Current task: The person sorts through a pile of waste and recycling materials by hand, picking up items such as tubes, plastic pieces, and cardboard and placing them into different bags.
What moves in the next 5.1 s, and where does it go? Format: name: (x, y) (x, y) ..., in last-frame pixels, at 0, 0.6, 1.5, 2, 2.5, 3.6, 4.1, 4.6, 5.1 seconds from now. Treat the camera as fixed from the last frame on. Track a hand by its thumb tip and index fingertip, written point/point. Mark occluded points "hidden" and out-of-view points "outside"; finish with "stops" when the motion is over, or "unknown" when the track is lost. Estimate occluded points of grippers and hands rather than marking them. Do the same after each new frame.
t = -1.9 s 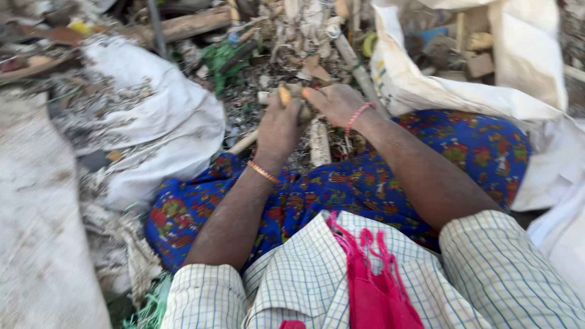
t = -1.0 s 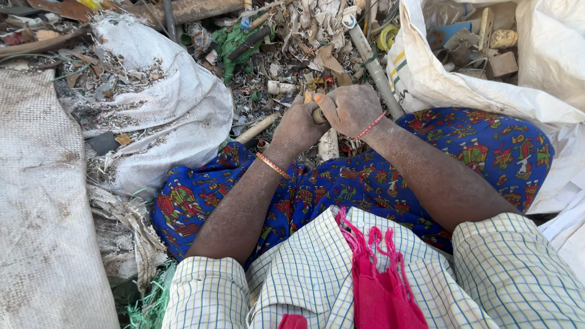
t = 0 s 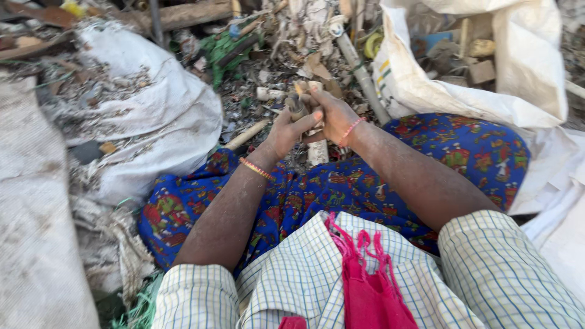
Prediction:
grey-brown plastic pipe coupling: (297, 111) (296, 110) (305, 105) (300, 120) (293, 102) stops
dark metal valve fitting: hidden (309, 100) (317, 102) (311, 115) (304, 102) (303, 108) (301, 106) (307, 105) (302, 105)
tan plastic piece: (301, 89) (444, 13) hidden hidden hidden hidden hidden hidden hidden
left hand: (320, 118)/(317, 105) (321, 123)/(320, 102) (308, 115)/(296, 100) (313, 132)/(303, 119) (283, 101)/(283, 93) (281, 109)/(280, 94) stops
right hand: (317, 92)/(303, 98) (431, 28)/(463, 6) (321, 83)/(329, 116) (306, 124)/(319, 109) (312, 98)/(310, 117) (303, 118)/(308, 94) (302, 119)/(303, 105) (309, 114)/(307, 102) (308, 108)/(304, 101)

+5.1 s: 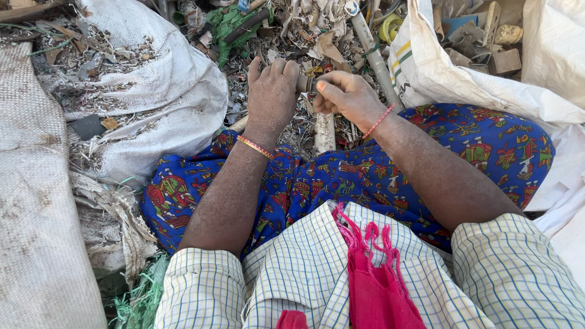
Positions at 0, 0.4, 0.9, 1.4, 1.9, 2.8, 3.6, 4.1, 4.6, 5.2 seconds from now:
grey-brown plastic pipe coupling: (302, 83) (302, 82) (300, 83) (303, 84) (303, 82) (319, 65) (303, 86) (318, 69) (297, 65) hidden
dark metal valve fitting: (314, 85) (314, 84) (313, 85) (313, 84) (315, 83) hidden (328, 88) (335, 74) (341, 70) (352, 59)
left hand: (294, 88)/(292, 71) (293, 85)/(291, 72) (294, 90)/(292, 73) (292, 86)/(292, 72) (292, 84)/(293, 69) (316, 85)/(299, 45) (294, 64)/(294, 96) (324, 86)/(320, 51) (291, 58)/(295, 65) (309, 87)/(312, 65)
right hand: (320, 88)/(316, 81) (323, 86)/(317, 79) (317, 92)/(317, 77) (317, 88)/(317, 77) (321, 82)/(318, 77) (337, 66)/(324, 70) (324, 96)/(322, 79) (337, 66)/(333, 66) (331, 75)/(330, 65) (346, 67)/(349, 48)

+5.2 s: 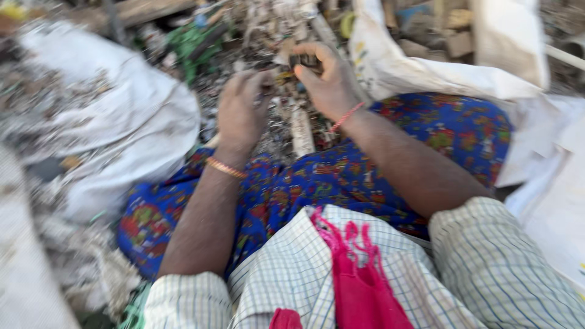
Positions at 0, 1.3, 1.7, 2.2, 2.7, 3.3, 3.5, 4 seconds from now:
grey-brown plastic pipe coupling: hidden (253, 77) (263, 79) (266, 78) (268, 78) (269, 79) stops
dark metal valve fitting: (305, 61) (284, 79) (282, 85) (284, 75) (287, 76) (286, 74) (287, 75) (288, 81)
left hand: (269, 95)/(267, 74) (235, 67)/(253, 73) (247, 70)/(262, 77) (263, 76)/(266, 68) (259, 75)/(266, 74) (270, 80)/(270, 73) stops
right hand: (301, 70)/(300, 51) (297, 65)/(287, 72) (293, 71)/(282, 75) (294, 76)/(290, 66) (289, 84)/(290, 70) (295, 65)/(293, 80) (296, 63)/(301, 89) (294, 71)/(299, 90)

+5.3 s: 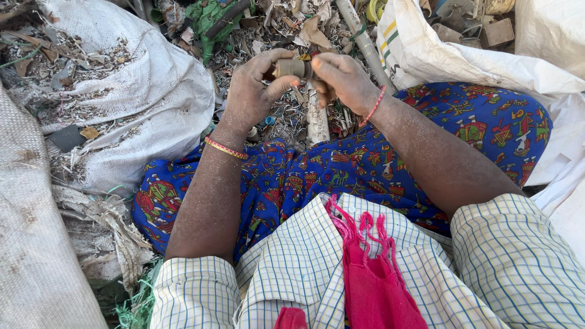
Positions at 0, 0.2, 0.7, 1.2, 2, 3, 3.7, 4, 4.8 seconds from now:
grey-brown plastic pipe coupling: (290, 69) (296, 72) (310, 46) hidden hidden hidden hidden hidden hidden
dark metal valve fitting: (309, 69) (313, 71) (332, 45) hidden hidden hidden hidden hidden hidden
bunch of small plastic scraps: hidden hidden hidden hidden hidden (269, 50) (275, 51) (288, 62) (287, 58)
left hand: (301, 83)/(290, 54) (300, 87)/(298, 64) (305, 90)/(304, 58) (298, 90)/(296, 67) (277, 83)/(273, 70) (267, 50)/(268, 41) (278, 47)/(276, 39) (284, 53)/(280, 43) (280, 47)/(279, 41)
right hand: (315, 62)/(309, 76) (319, 55)/(308, 76) (324, 46)/(320, 41) (346, 16)/(356, 4) (362, 92)/(368, 85) (282, 55)/(269, 39) outside (326, 61)/(330, 50) (322, 56)/(326, 44)

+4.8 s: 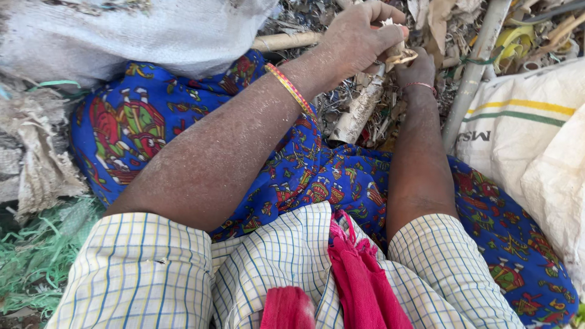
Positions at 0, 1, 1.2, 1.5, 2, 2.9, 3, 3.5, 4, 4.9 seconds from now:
bunch of small plastic scraps: (396, 49) (398, 42) (395, 44) (393, 43) (393, 36) (373, 26) (373, 26) (374, 27) stops
white and red plastic scraps: hidden hidden hidden hidden hidden (393, 46) (390, 50) (403, 48) (391, 48) (372, 48)
left hand: (404, 35)/(401, 23) (408, 21)/(393, 19) (404, 24)/(390, 23) (409, 19)/(390, 26) (404, 22)/(390, 33) (386, 36)/(379, 25) (390, 36)/(378, 24) (389, 39)/(381, 32) unknown
right hand: (393, 59)/(405, 50) (374, 52)/(382, 51) (390, 68)/(398, 67) (425, 70)/(425, 64) (397, 78)/(406, 74) (409, 23)/(404, 22) (401, 26)/(399, 25) (408, 15)/(406, 15) (362, 47)/(363, 45) (392, 16)/(375, 10)

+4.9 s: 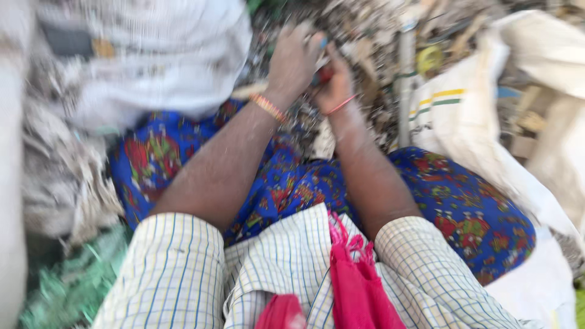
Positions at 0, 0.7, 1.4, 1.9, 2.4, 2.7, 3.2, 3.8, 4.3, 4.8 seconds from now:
bunch of small plastic scraps: (322, 57) (402, 60) hidden hidden hidden hidden hidden hidden hidden hidden
white and red plastic scraps: (324, 73) (408, 89) hidden hidden hidden hidden hidden hidden hidden hidden
left hand: (319, 37)/(312, 34) (390, 56)/(385, 54) (498, 77)/(504, 36) unknown
right hand: (331, 47)/(318, 46) (418, 64)/(410, 48) (549, 53)/(576, 38) (463, 69)/(469, 56) (323, 135)/(318, 130) (301, 101)/(298, 91) (342, 120)/(343, 107) (346, 119)/(349, 107) stops

